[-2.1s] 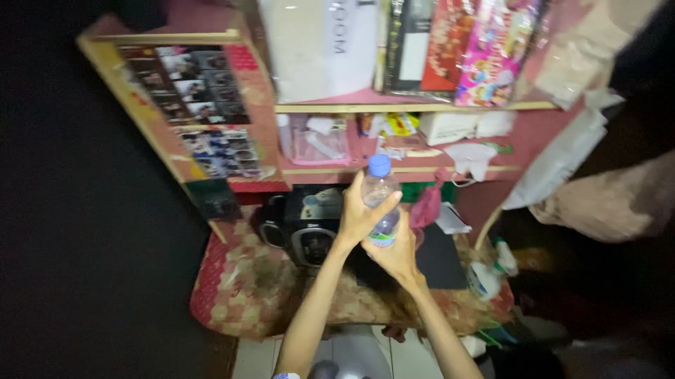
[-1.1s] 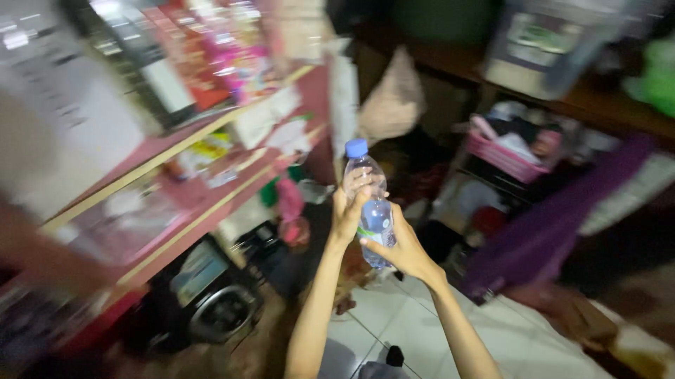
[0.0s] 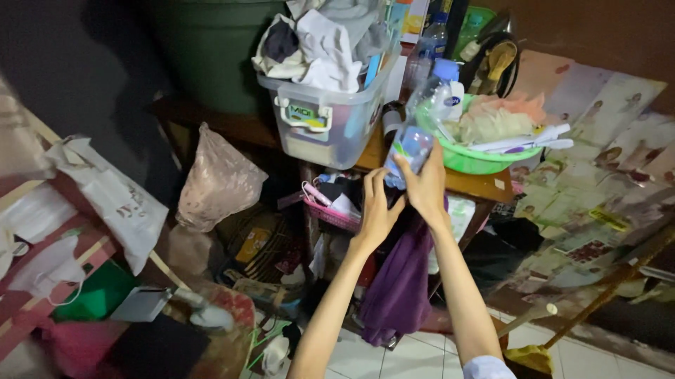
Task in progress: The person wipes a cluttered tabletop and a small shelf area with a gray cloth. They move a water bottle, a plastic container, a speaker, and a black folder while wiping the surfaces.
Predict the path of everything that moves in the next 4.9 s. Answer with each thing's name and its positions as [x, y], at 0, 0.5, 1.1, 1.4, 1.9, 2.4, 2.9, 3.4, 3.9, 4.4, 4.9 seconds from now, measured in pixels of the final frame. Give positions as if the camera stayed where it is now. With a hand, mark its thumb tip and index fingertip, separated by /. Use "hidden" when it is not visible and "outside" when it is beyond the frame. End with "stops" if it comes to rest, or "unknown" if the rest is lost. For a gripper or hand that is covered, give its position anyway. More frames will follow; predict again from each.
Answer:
clear water bottle with blue cap: [422, 124] [397, 108] [398, 105] [409, 89] stops
brown bottle with lilac label: [392, 121] [403, 135] [417, 154] [445, 198] [417, 224] [361, 181] hidden hidden hidden hidden hidden
small light gray cloth: [353, 15] [353, 15] [353, 15] [353, 15] [353, 15] [353, 15] [353, 15] [353, 15] [353, 15] [357, 7] outside
left hand: [404, 196]/[389, 168] [398, 159]/[374, 136] [396, 162]/[373, 134] [405, 146]/[383, 119] [361, 198]/[353, 183] [338, 219]/[340, 224] [333, 209]/[345, 213] [348, 203]/[358, 205] [353, 162]/[355, 172] [355, 79]/[331, 74] [346, 82]/[320, 75]
right hand: [394, 155]/[427, 137] [410, 135]/[407, 123] [411, 179]/[421, 165] [448, 230]/[469, 216] [428, 260]/[432, 242] [358, 196]/[362, 183] [349, 187]/[356, 173] [353, 186]/[369, 190] [375, 164]/[378, 170] [358, 22]/[371, 33] outside

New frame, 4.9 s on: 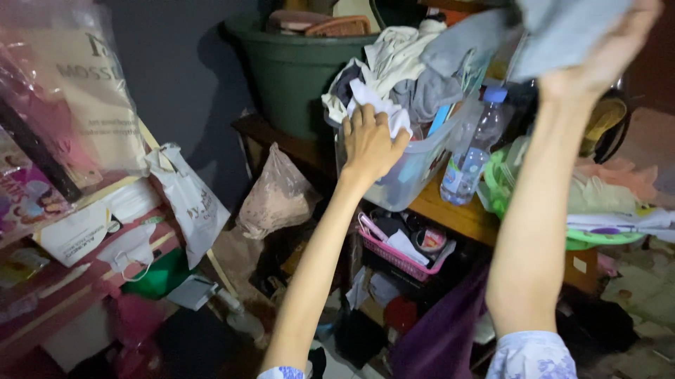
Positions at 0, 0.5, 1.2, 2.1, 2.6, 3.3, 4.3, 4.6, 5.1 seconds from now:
small light gray cloth: [538, 32] [458, 126] [370, 229] [299, 246] [318, 261] [361, 253] [373, 75] [374, 73] [380, 103]
large stained gray cloth: [426, 95] [426, 95] [426, 95] [426, 95] [426, 95] [426, 95] [493, 45] [535, 120] [441, 253]
left hand: [404, 131]/[380, 120] [464, 161]/[462, 149] [330, 277]/[336, 267] [257, 263]/[264, 249] [325, 266]/[316, 228] [365, 248]/[359, 214] [389, 107]/[391, 79] [396, 100]/[401, 77] [414, 267]/[420, 224]

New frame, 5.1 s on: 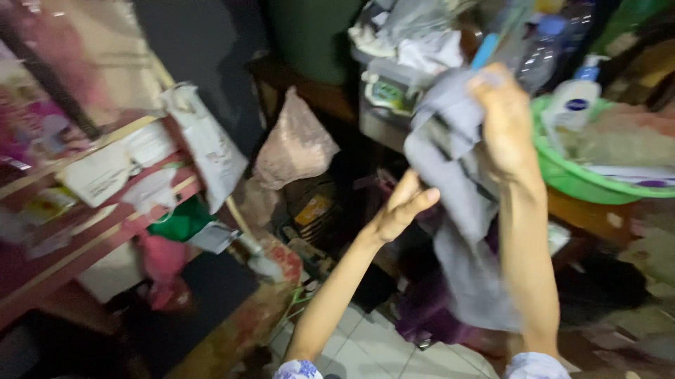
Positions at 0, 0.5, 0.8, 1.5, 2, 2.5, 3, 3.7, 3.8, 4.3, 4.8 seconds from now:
large stained gray cloth: [462, 189] [285, 249] [181, 280] [32, 349] outside outside [42, 371] [87, 346] [92, 328] outside [135, 378]
left hand: [435, 199]/[443, 160] [279, 253]/[281, 237] [178, 305]/[175, 276] outside outside outside outside/[12, 364] outside/[52, 374] outside/[113, 364] [69, 371]/[118, 346] [86, 369]/[114, 358]
right hand: [477, 90]/[466, 79] [269, 217]/[262, 198] [186, 204]/[171, 191] [54, 237]/[46, 228] [54, 293]/[43, 283] outside [32, 284]/[63, 256] [83, 323]/[107, 314] [80, 328]/[100, 319] outside/[101, 372] [121, 378]/[134, 375]

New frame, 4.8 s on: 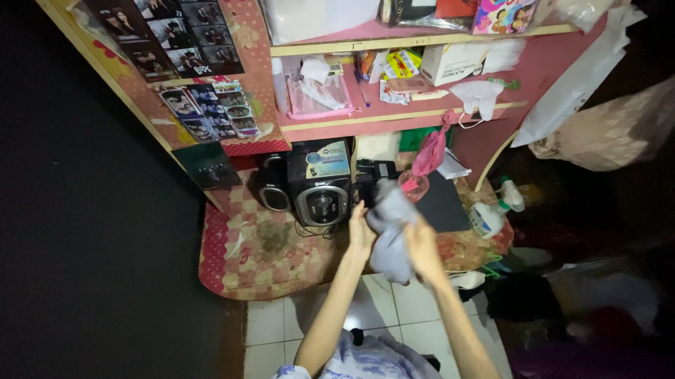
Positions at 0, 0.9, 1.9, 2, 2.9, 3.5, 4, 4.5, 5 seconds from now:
large stained gray cloth: [392, 232] [389, 232] [380, 223] stops
white spray bottle with green collar: [493, 213] [493, 213] [530, 188] [542, 179] outside outside outside outside outside
left hand: [361, 199]/[369, 204] [396, 230]/[373, 220] [441, 186]/[445, 179] [451, 197]/[455, 182] outside outside outside outside [542, 173]/[540, 194]
right hand: [401, 227]/[402, 229] [436, 254]/[436, 254] [487, 205]/[496, 215] [494, 189]/[502, 198] outside outside outside outside outside

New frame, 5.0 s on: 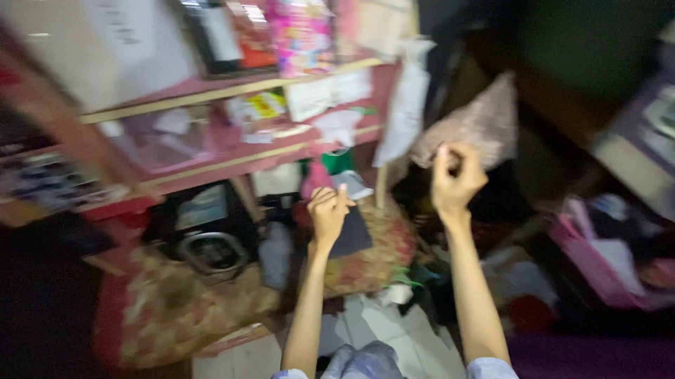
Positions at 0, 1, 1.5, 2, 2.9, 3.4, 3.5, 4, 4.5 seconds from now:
clear plastic cup with pink lid: hidden [312, 231] [424, 236] outside outside outside outside hidden hidden
left hand: [346, 188]/[351, 207] [194, 227]/[209, 244] [397, 255]/[404, 215] outside outside outside outside [346, 166]/[338, 153] [178, 196]/[175, 189]
right hand: [441, 148]/[446, 148] [294, 241]/[326, 217] [395, 246]/[465, 232] outside outside outside outside [418, 177]/[421, 160] [351, 131]/[364, 131]

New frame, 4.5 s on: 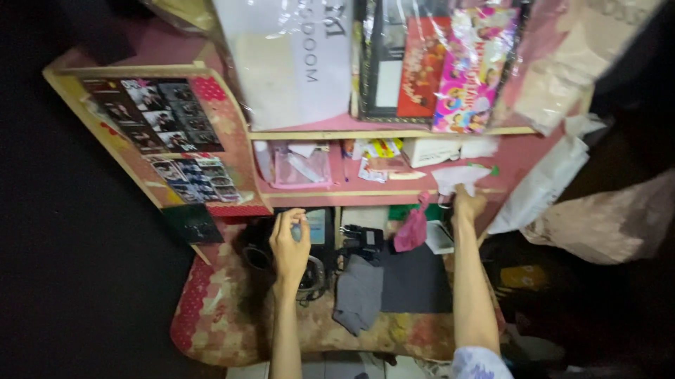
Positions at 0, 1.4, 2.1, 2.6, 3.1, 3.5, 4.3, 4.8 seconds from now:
white face mask: [458, 179] hidden hidden [494, 257] [483, 237] [486, 236] [490, 238] [495, 253]
white cardboard box: [432, 151] [435, 171] [449, 218] [440, 220] [421, 233] [427, 239] [430, 250] [415, 237]
left hand: [305, 217]/[305, 211] [398, 189]/[389, 167] [436, 266]/[438, 200] [430, 254]/[423, 234] [423, 272]/[414, 249] [394, 258]/[417, 242] [398, 257]/[412, 230] [401, 232]/[408, 225]
right hand: [459, 183]/[472, 185] [426, 190]/[465, 147] [416, 258]/[482, 226] [461, 275]/[486, 232] [437, 259]/[435, 245] [448, 252]/[452, 257] [452, 248]/[459, 254] [479, 267]/[472, 244]

